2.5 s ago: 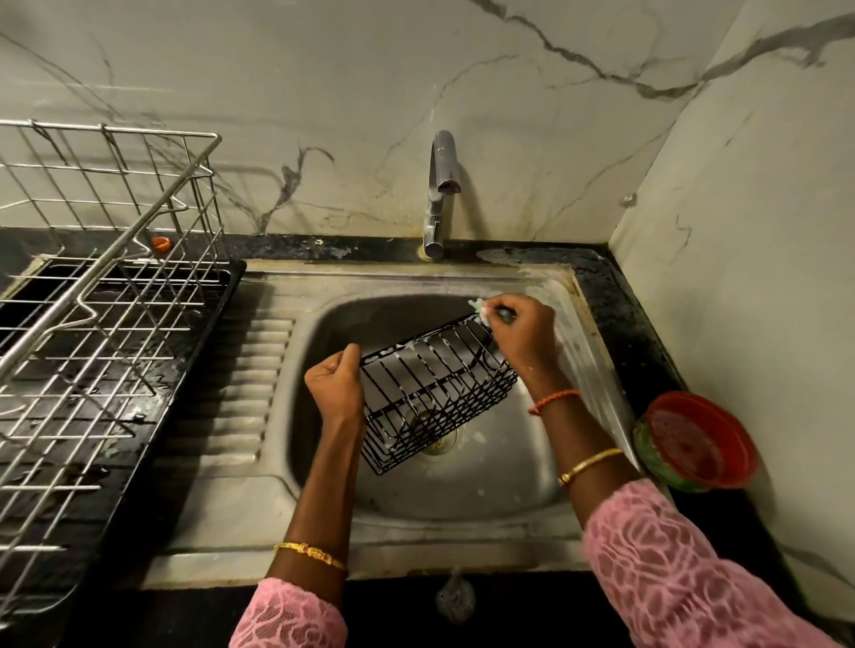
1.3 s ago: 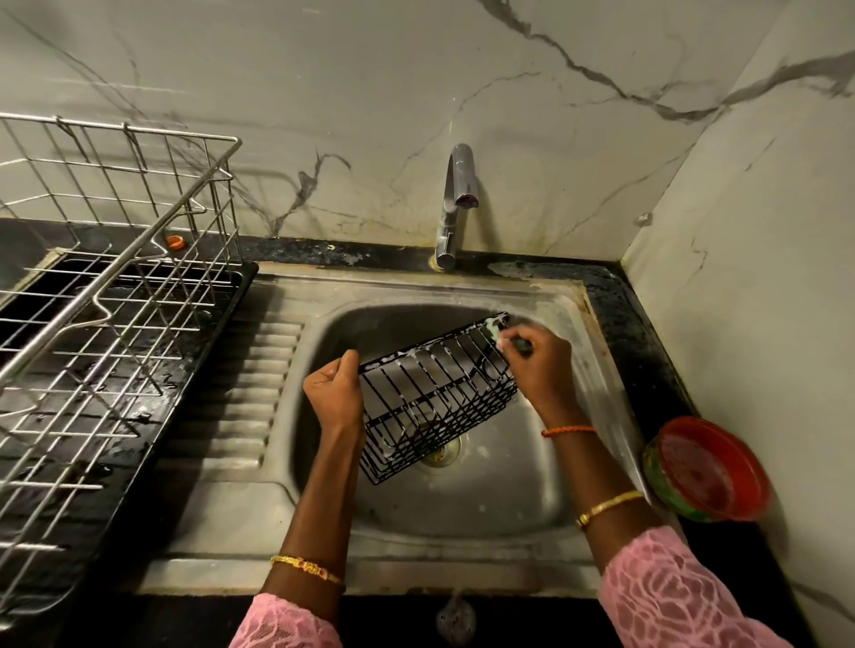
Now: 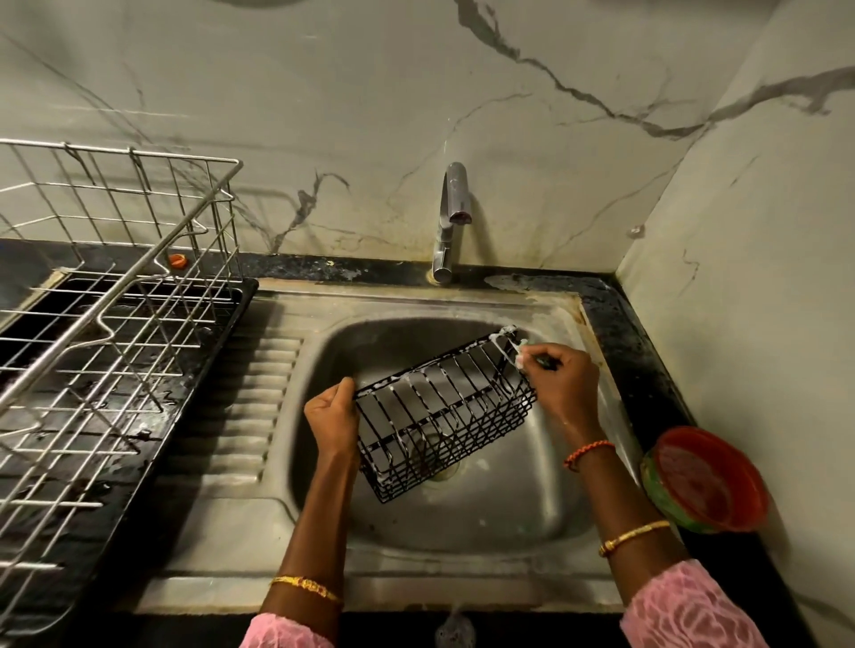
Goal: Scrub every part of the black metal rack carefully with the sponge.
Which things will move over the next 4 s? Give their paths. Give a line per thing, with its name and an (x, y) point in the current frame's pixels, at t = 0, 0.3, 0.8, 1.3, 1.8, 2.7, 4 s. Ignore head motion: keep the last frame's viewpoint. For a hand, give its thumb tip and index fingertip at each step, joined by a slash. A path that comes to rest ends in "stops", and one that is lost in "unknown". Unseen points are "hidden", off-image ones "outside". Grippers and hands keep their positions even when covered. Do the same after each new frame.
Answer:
black wire basket rack: (444, 412) (460, 390) (471, 410) (460, 415) (460, 414) (455, 450) (454, 440)
small green sponge: (532, 358) (524, 315) (532, 348) (471, 325) (508, 326) (446, 352) (509, 349)
left hand: (354, 377)/(354, 406) (417, 344)/(410, 401) (462, 323)/(443, 381) (426, 339)/(422, 391) (419, 360)/(417, 401) (437, 357)/(415, 412) (371, 363)/(384, 406)
right hand: (522, 353)/(525, 345) (517, 311)/(519, 302) (544, 364)/(543, 347) (477, 324)/(469, 314) (508, 325)/(500, 317) (467, 347)/(454, 339) (515, 345)/(503, 336)

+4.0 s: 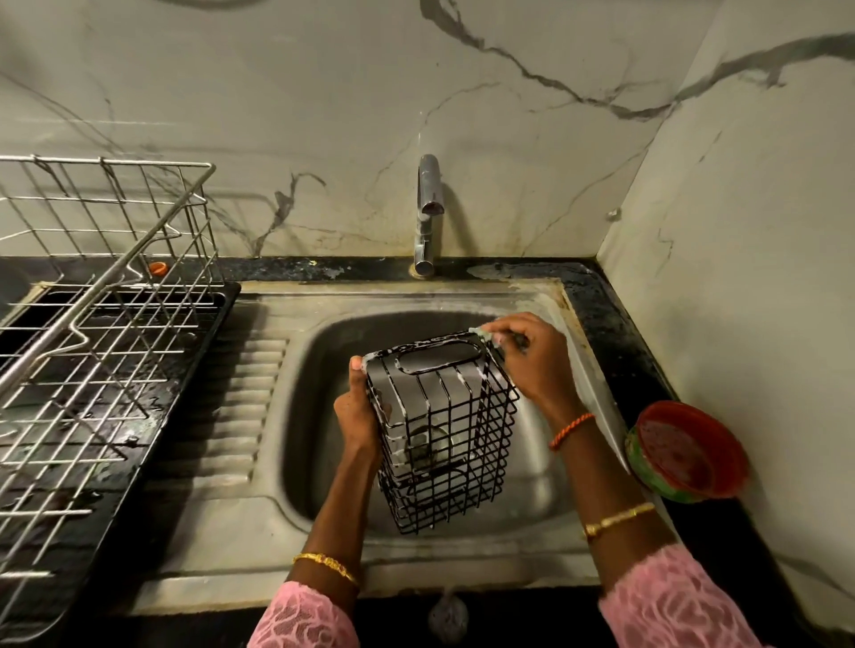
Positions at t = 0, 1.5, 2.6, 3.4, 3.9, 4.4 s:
black wire basket rack: (441, 428) (428, 409) (417, 397) (407, 385) (406, 377) (427, 383)
small green sponge: (489, 335) (454, 350) (482, 338) (468, 322) (459, 327) (467, 319)
left hand: (355, 358)/(370, 399) (379, 331)/(374, 390) (336, 314)/(363, 356) (338, 311)/(365, 356) (358, 304)/(382, 327) (328, 308)/(344, 315)
right hand: (494, 330)/(482, 323) (474, 362)/(447, 347) (466, 337)/(465, 323) (479, 328)/(482, 311) (455, 329)/(449, 314) (471, 321)/(469, 303)

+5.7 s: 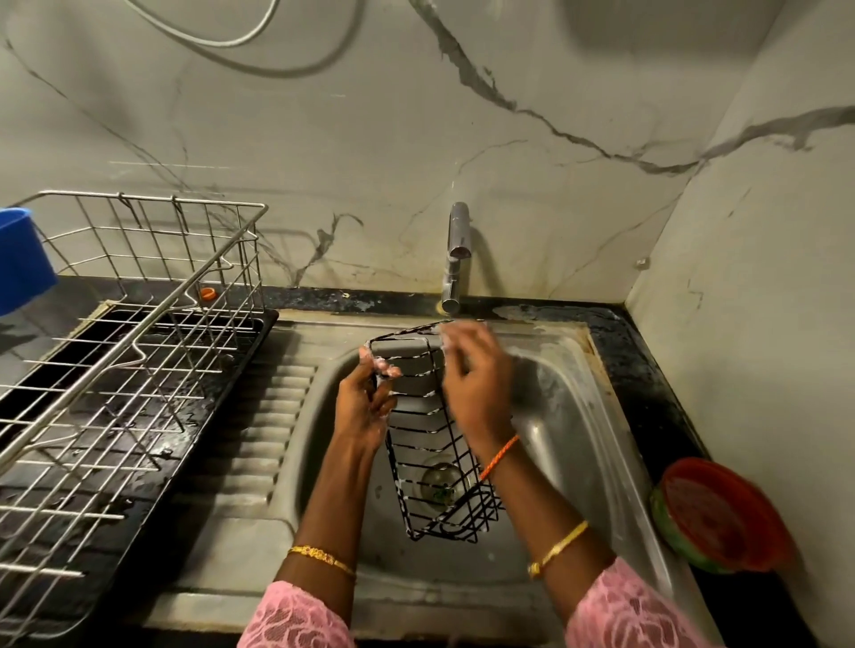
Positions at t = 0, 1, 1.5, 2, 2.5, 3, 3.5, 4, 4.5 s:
black wire basket rack: (433, 430) (447, 427) (451, 429) (451, 425) (446, 427) (442, 429) (438, 432) (438, 432) (435, 424)
small green sponge: (448, 335) (438, 371) (427, 388) (505, 351) (497, 356) (491, 368) (449, 391) (434, 399) (444, 419)
left hand: (371, 353)/(383, 365) (360, 358)/(374, 373) (363, 359)/(378, 377) (360, 357)/(375, 373) (356, 361)/(370, 378) (358, 365)/(370, 382) (360, 369)/(373, 384) (360, 367)/(375, 383) (353, 357)/(368, 379)
right hand: (454, 340)/(446, 322) (456, 385)/(425, 372) (450, 393)/(424, 377) (516, 357)/(507, 341) (507, 368)/(500, 350) (499, 378)/(491, 361) (464, 400)/(456, 385) (444, 411)/(434, 401) (456, 430)/(447, 420)

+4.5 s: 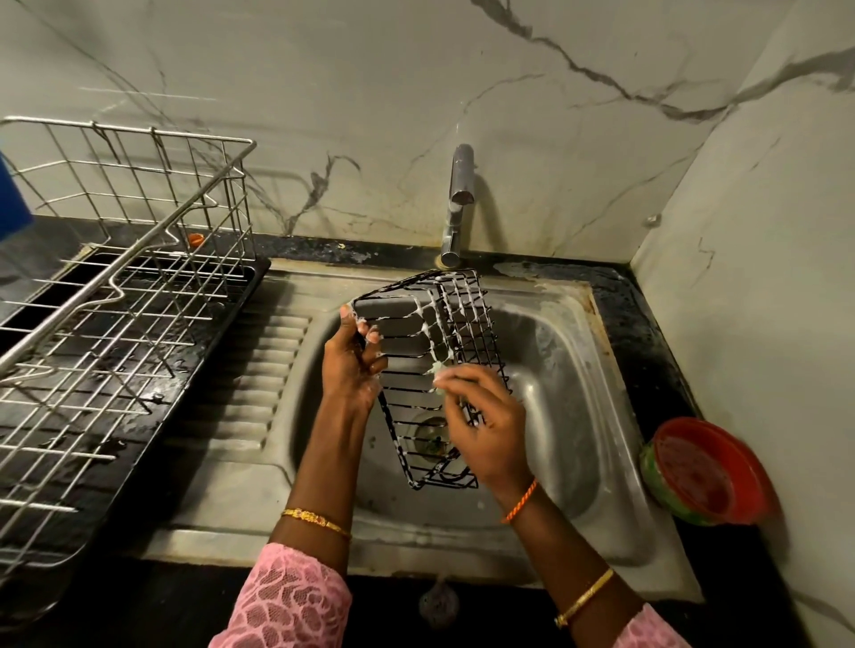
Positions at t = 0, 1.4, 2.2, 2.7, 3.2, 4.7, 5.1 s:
small green sponge: (440, 371) (499, 331) (499, 329) (496, 342) (490, 351) (470, 359) (453, 378)
right hand: (451, 382)/(442, 373) (494, 337)/(495, 323) (499, 336)/(503, 324) (496, 344)/(497, 330) (485, 355)/(481, 342) (466, 359)/(462, 347) (451, 373)/(445, 362)

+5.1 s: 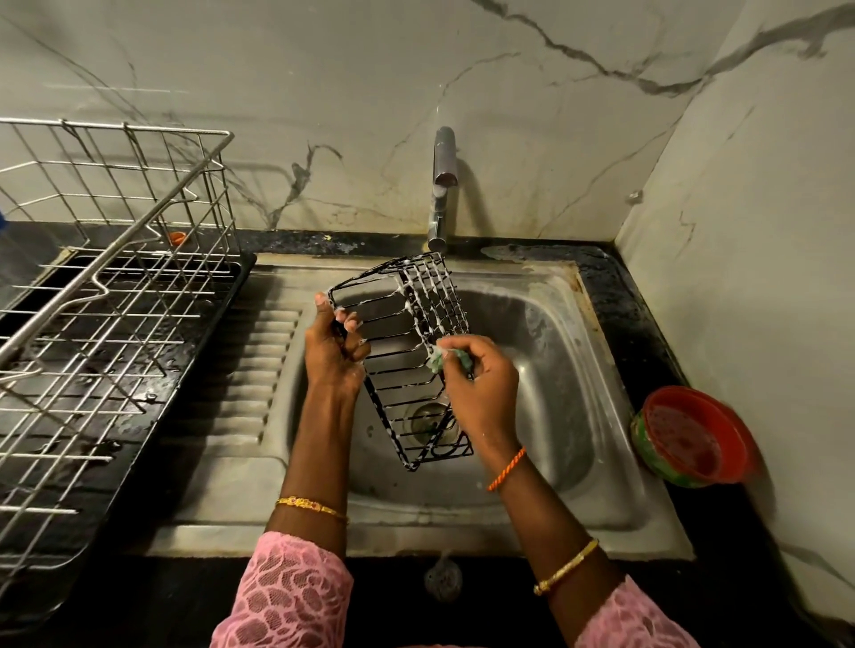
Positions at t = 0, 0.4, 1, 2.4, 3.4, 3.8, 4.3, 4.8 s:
black wire basket rack: (407, 358) (405, 359) (408, 354) (416, 343) (409, 344) (409, 347) (395, 341) (393, 347)
small green sponge: (446, 359) (455, 369) (465, 363) (484, 331) (485, 348) (479, 349) (472, 371) (475, 391)
left hand: (323, 294)/(342, 317) (319, 291)/(339, 317) (321, 285)/(341, 312) (318, 278)/(339, 304) (312, 278)/(333, 307) (312, 281)/(333, 310) (296, 281)/(320, 310) (294, 286)/(317, 313)
right hand: (443, 355)/(437, 345) (454, 372)/(451, 357) (465, 368)/(463, 354) (481, 336)/(481, 322) (483, 353)/(480, 341) (478, 355)/(478, 342) (471, 370)/(464, 357) (477, 395)/(470, 382)

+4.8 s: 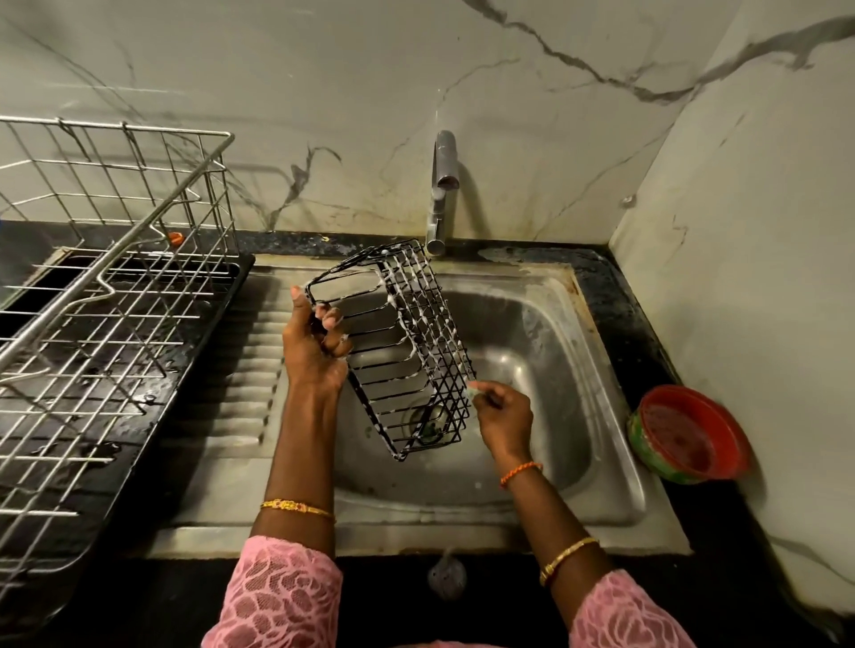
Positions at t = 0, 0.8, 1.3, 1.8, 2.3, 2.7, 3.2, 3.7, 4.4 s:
black wire basket rack: (395, 347) (393, 348) (389, 358) (372, 346) (387, 351) (392, 346) (389, 342) (387, 337) (386, 345)
small green sponge: (474, 391) (452, 356) (438, 346) (457, 403) (438, 355) (456, 399) (463, 417) (462, 393) (439, 384)
left hand: (296, 287)/(320, 314) (302, 285)/(324, 312) (303, 290)/(323, 318) (271, 292)/(296, 318) (298, 289)/(320, 317) (303, 282)/(329, 310) (292, 280)/(319, 308) (285, 280)/(313, 309) (300, 281)/(327, 309)
right hand: (476, 395)/(469, 383) (451, 359)/(452, 343) (436, 352)/(439, 340) (455, 404)/(452, 400) (435, 363)/(436, 349) (457, 409)/(455, 388) (458, 427)/(459, 415) (457, 398)/(461, 388) (440, 386)/(438, 372)

